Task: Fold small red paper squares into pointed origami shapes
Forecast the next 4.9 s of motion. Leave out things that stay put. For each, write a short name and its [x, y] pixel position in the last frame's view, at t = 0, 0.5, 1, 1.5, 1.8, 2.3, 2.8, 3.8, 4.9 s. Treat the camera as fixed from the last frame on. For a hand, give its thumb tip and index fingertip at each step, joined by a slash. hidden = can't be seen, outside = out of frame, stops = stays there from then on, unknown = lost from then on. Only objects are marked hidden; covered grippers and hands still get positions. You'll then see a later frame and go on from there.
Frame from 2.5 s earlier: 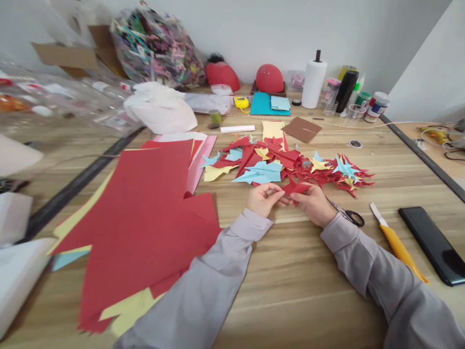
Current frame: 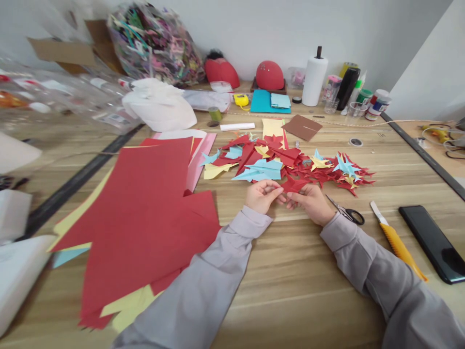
left hand: [287, 189]/[280, 188] [286, 189]/[279, 190] [287, 190]/[276, 181] [288, 192]/[278, 181] [288, 194]/[278, 182] [287, 192]/[277, 183] [288, 194]/[280, 183] [285, 190]/[283, 175] [287, 190]/[281, 175]
right hand: [287, 194]/[284, 197] [288, 193]/[286, 195] [287, 193]/[288, 196] [291, 189]/[290, 197] [287, 196]/[286, 198] [287, 195]/[289, 198] [288, 197]/[288, 199] [292, 190]/[296, 194] [290, 192]/[290, 196]

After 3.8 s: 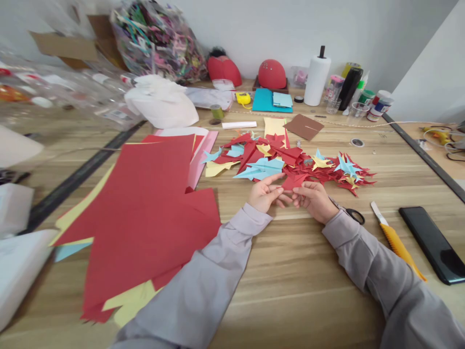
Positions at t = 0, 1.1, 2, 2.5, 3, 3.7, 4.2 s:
small red pointed origami piece: [294, 182] [295, 183] [288, 190] [289, 189] [292, 192] [288, 186] [288, 186]
left hand: [287, 189]/[284, 174] [289, 189]/[283, 174] [295, 202]/[289, 182] [294, 203]/[287, 176] [289, 195]/[291, 192] [292, 196]/[287, 186] [292, 192]/[287, 188]

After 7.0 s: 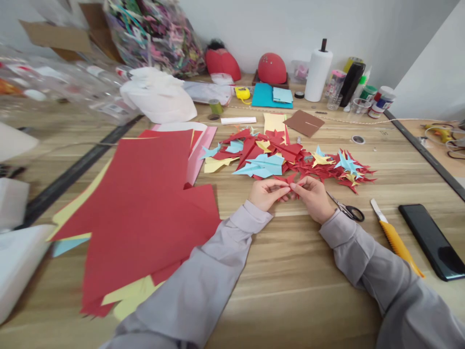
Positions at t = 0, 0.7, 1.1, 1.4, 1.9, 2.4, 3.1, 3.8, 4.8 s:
right hand: [291, 184]/[297, 189] [291, 184]/[298, 189] [289, 185]/[298, 189] [290, 185]/[299, 188] [291, 186]/[299, 189] [289, 189]/[296, 187] [292, 187]/[297, 179] [289, 188]/[295, 180] [292, 187]/[295, 189]

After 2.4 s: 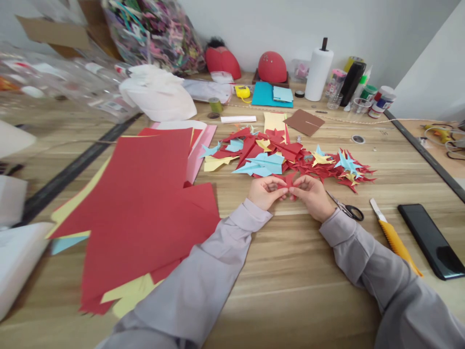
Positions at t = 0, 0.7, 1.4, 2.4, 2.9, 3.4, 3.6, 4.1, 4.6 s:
right hand: [289, 188]/[296, 187] [291, 187]/[296, 178] [289, 187]/[295, 180] [292, 186]/[295, 188] [290, 189]/[292, 192] [298, 179]/[296, 185] [295, 182]/[298, 180] stops

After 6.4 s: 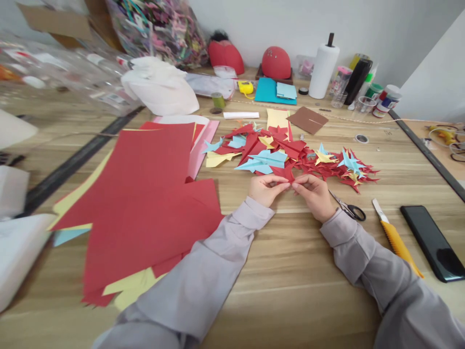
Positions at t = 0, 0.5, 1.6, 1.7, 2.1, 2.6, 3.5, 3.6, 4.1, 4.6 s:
left hand: [293, 185]/[289, 181] [293, 183]/[289, 182] [292, 182]/[287, 181] [292, 182]/[286, 180] [292, 181]/[281, 176] [295, 186]/[281, 174] stops
right hand: [293, 185]/[295, 184] [294, 182]/[298, 184] [293, 182]/[300, 183] [293, 182]/[301, 183] [294, 182]/[302, 182] [293, 183]/[302, 183] [296, 181]/[303, 178] [296, 181]/[303, 178] [292, 185]/[299, 179] [293, 184]/[299, 178]

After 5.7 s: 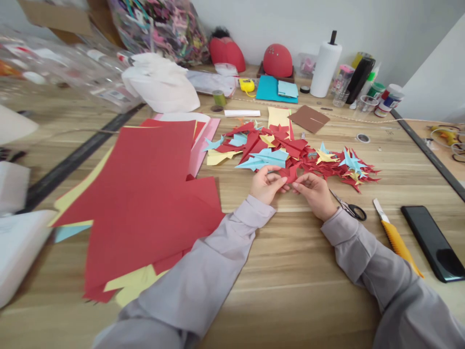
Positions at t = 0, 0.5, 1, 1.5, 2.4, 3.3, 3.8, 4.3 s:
right hand: [292, 185]/[296, 183] [293, 183]/[297, 184] [293, 183]/[298, 185] [292, 184]/[298, 185] [298, 178]/[297, 183] [296, 180]/[297, 186] [295, 181]/[297, 185] [297, 184]/[297, 170]

